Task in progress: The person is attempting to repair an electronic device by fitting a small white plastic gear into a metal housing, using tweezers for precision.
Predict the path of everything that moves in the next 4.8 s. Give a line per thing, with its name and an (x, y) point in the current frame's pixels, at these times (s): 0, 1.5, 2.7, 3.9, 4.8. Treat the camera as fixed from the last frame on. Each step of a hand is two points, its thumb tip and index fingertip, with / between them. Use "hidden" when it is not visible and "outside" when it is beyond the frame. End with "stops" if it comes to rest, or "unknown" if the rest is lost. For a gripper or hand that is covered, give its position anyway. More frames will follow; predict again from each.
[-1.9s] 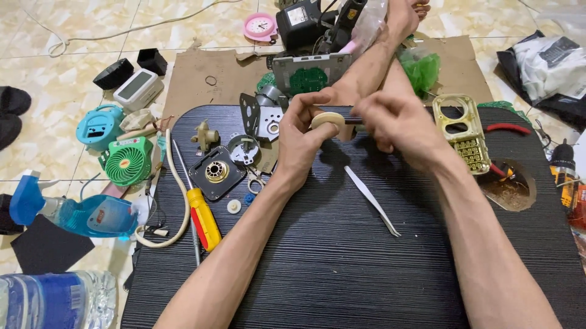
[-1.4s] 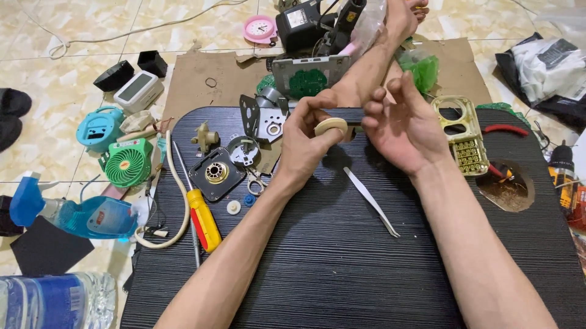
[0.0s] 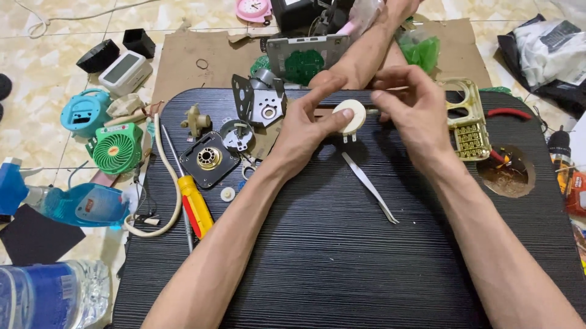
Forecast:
cream plastic spool wheel: (349, 116) (340, 105) (350, 100) (340, 97) (334, 94)
gold keypad casing: (464, 120) (464, 120) (464, 120) (464, 120) (471, 130)
left hand: (350, 116)/(340, 82) (337, 102)/(330, 85) (351, 103)/(343, 90) (337, 97)/(331, 80) (327, 92)/(329, 81)
right hand: (370, 95)/(380, 74) (369, 124)/(366, 116) (363, 106)/(375, 84) (390, 110)/(387, 100) (387, 114)/(390, 110)

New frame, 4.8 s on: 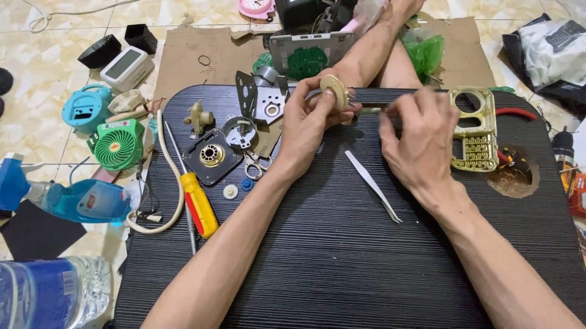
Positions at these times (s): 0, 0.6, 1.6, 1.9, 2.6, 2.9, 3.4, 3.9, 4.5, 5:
cream plastic spool wheel: (334, 92) (332, 94) (333, 84) (335, 87) (350, 87) (352, 85) (336, 80) (329, 88) (337, 103) (350, 117)
white tweezers: (373, 186) (373, 186) (373, 186) (373, 186) (360, 183) (360, 198) (363, 191) (369, 187) stops
left hand: (327, 91)/(329, 79) (326, 93)/(331, 83) (330, 84)/(332, 86) (331, 84)/(336, 89) (350, 91)/(352, 87) (347, 93)/(349, 88) (330, 81)/(338, 79) (336, 86)/(334, 86) (344, 101)/(331, 81) (357, 119)/(350, 92)
right hand: (388, 113)/(390, 109) (401, 117)/(391, 85) (363, 103)/(355, 111) (377, 92)/(363, 107) (341, 120)/(336, 117) (330, 112)/(336, 119) (349, 115)/(343, 114) (397, 93)/(390, 88) (370, 112)/(363, 115) (451, 64)/(439, 63)

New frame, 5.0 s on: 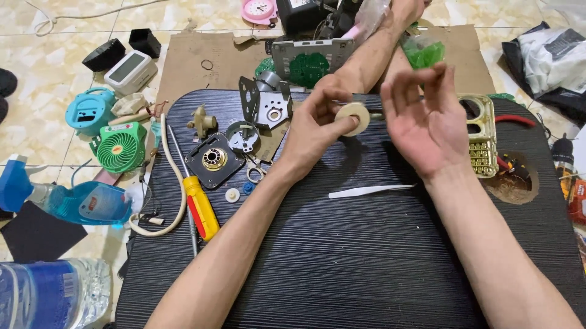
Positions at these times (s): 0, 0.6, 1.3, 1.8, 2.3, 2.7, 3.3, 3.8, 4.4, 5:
cream plastic spool wheel: (352, 119) (342, 112) (343, 110) (343, 110) (340, 113) (337, 109) (340, 111) (342, 113) stops
left hand: (359, 121)/(352, 94) (352, 114)/(342, 90) (348, 112)/(339, 90) (348, 111)/(338, 90) (352, 116)/(341, 93) (349, 111)/(338, 91) (347, 109)/(336, 89) (345, 116)/(341, 95) (352, 113)/(341, 92) (350, 117)/(341, 92)
right hand: (452, 68)/(440, 67) (440, 71)/(421, 76) (424, 74)/(407, 78) (362, 127)/(362, 105) (450, 66)/(435, 73) (371, 125)/(375, 130) (403, 82)/(397, 109) (420, 65)/(410, 86) (372, 104)/(391, 104) (414, 80)/(394, 99)

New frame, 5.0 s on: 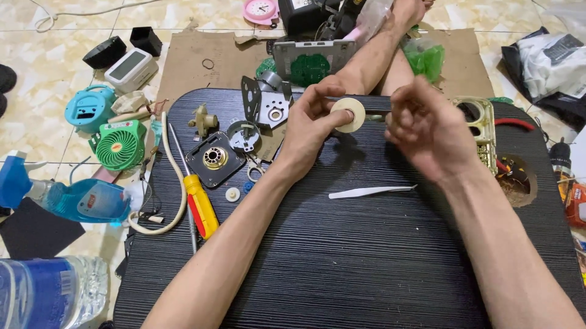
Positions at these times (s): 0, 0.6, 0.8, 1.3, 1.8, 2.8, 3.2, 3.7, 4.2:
right hand: (417, 81)/(396, 100) (434, 63)/(412, 73) (468, 61)/(452, 69) (374, 132)/(381, 126) (452, 55)/(431, 60) (443, 55)/(429, 64) (500, 61)/(439, 63) (368, 127)/(372, 105) (449, 70)/(433, 81)

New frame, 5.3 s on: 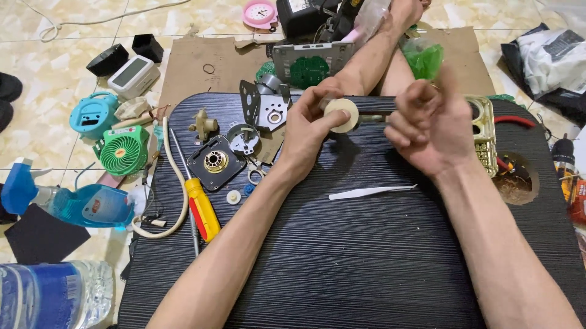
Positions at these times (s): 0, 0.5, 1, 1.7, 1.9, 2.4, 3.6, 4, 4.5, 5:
left hand: (343, 117)/(341, 97) (352, 121)/(346, 100) (351, 119)/(342, 95) (350, 116)/(342, 93) (352, 118)/(345, 94) (353, 117)/(344, 93) (351, 119)/(343, 95) (349, 116)/(340, 91) (350, 127)/(349, 101) (355, 121)/(347, 94)
right hand: (450, 61)/(414, 93) (443, 61)/(409, 73) (371, 107)/(380, 112) (365, 135)/(367, 114) (389, 90)/(385, 109) (385, 100)/(381, 96) (406, 72)/(398, 83) (373, 121)/(373, 105) (445, 60)/(427, 66) (377, 104)/(380, 101)

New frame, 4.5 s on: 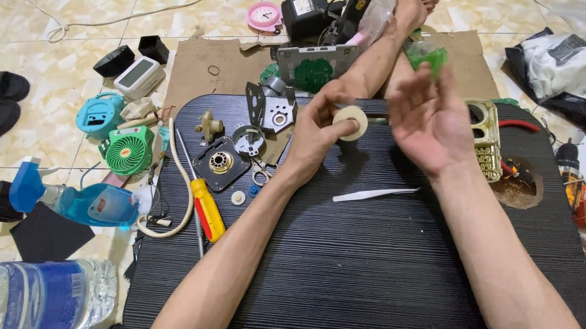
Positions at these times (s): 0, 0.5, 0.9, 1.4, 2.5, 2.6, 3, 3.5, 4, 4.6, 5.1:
cream plastic spool wheel: (350, 122) (349, 117) (341, 117) (349, 124) (339, 110) (339, 112) (339, 115) (342, 119) (338, 116) (343, 120) (349, 129)
left hand: (354, 127)/(353, 101) (359, 122)/(351, 94) (354, 119)/(343, 96) (358, 125)/(351, 99) (351, 109)/(339, 84) (352, 110)/(340, 84) (345, 118)/(340, 94) (356, 120)/(346, 92) (348, 115)/(340, 89) (348, 123)/(345, 96) (358, 131)/(354, 96)
right hand: (451, 61)/(433, 66) (381, 104)/(384, 102) (443, 71)/(431, 75) (420, 68)/(404, 76) (375, 121)/(372, 105) (368, 135)/(368, 118) (452, 67)/(438, 66) (365, 119)/(365, 108) (409, 96)/(396, 88) (441, 64)/(433, 75) (379, 105)/(386, 88)

